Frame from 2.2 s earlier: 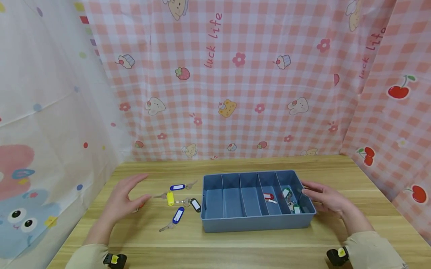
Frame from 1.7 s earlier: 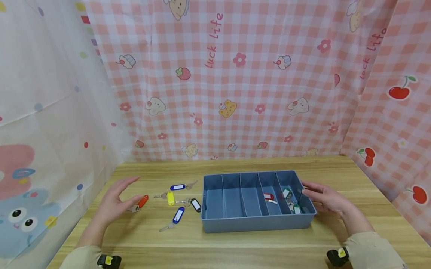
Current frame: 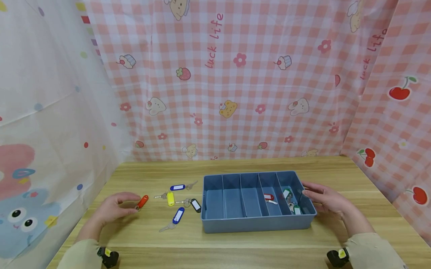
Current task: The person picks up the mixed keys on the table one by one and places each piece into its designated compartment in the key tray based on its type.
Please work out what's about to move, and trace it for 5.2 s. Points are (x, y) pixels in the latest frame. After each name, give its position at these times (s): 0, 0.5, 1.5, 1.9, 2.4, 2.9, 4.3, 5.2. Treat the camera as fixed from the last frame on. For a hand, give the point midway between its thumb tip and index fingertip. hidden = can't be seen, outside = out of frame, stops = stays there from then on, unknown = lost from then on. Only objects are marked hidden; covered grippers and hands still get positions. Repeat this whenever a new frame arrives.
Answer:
left hand: (143, 201) (144, 206) (143, 206) (143, 205) (142, 206) (143, 207) (140, 200) (142, 189)

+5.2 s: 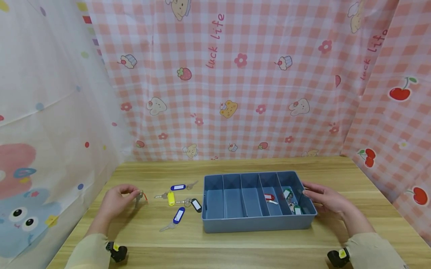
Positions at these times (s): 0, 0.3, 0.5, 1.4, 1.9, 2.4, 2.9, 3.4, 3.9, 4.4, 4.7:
key with red tag: (142, 197) (145, 194) (148, 192) (167, 183) (184, 180) (204, 180) (226, 181) (245, 182) (265, 183) (278, 190) (280, 191)
left hand: (142, 189) (145, 186) (148, 183) (166, 175) (182, 172) (202, 171) (224, 174) (242, 174) (261, 174) (273, 179) (276, 181)

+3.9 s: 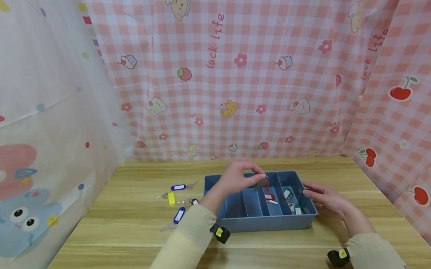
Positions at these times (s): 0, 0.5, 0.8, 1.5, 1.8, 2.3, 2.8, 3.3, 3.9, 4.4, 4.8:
key with red tag: (265, 183) (278, 190) (280, 191) (280, 195) (279, 213) stops
left hand: (261, 174) (273, 180) (276, 181) (276, 181) (273, 175) (272, 175) (265, 176) (252, 177) (231, 177) (212, 178) (192, 179)

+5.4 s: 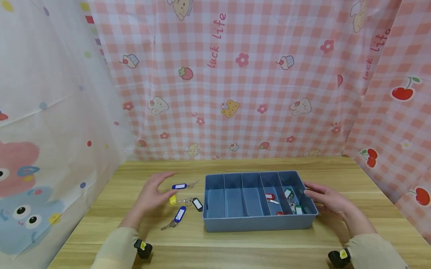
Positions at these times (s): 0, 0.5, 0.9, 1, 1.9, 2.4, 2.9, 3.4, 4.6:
key with yellow tag: (173, 200) (173, 200) (173, 200) (173, 200) (173, 200) (172, 197) (172, 198) (174, 195) (194, 176)
left hand: (177, 179) (172, 181) (170, 183) (170, 183) (171, 188) (171, 189) (171, 188) (173, 183) (192, 167)

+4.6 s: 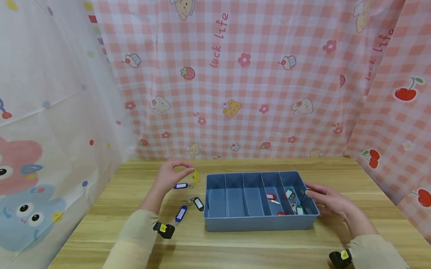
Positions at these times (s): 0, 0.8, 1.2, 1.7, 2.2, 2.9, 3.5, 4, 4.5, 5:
key with yellow tag: (195, 176) (222, 173) (236, 173) (246, 174) (251, 178) (253, 185) (254, 203) stops
left hand: (194, 167) (220, 163) (233, 162) (244, 163) (250, 167) (252, 175) (253, 174) (247, 173) (234, 172) (219, 174)

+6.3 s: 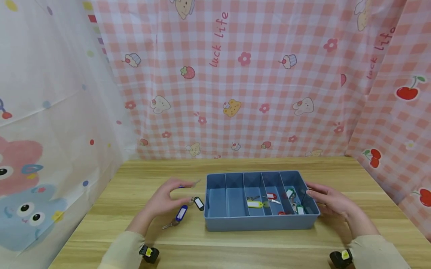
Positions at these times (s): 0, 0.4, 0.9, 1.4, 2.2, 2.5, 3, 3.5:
left hand: (191, 190) (186, 198) (183, 208) (181, 212) (179, 212) (178, 212) (177, 207) (177, 201)

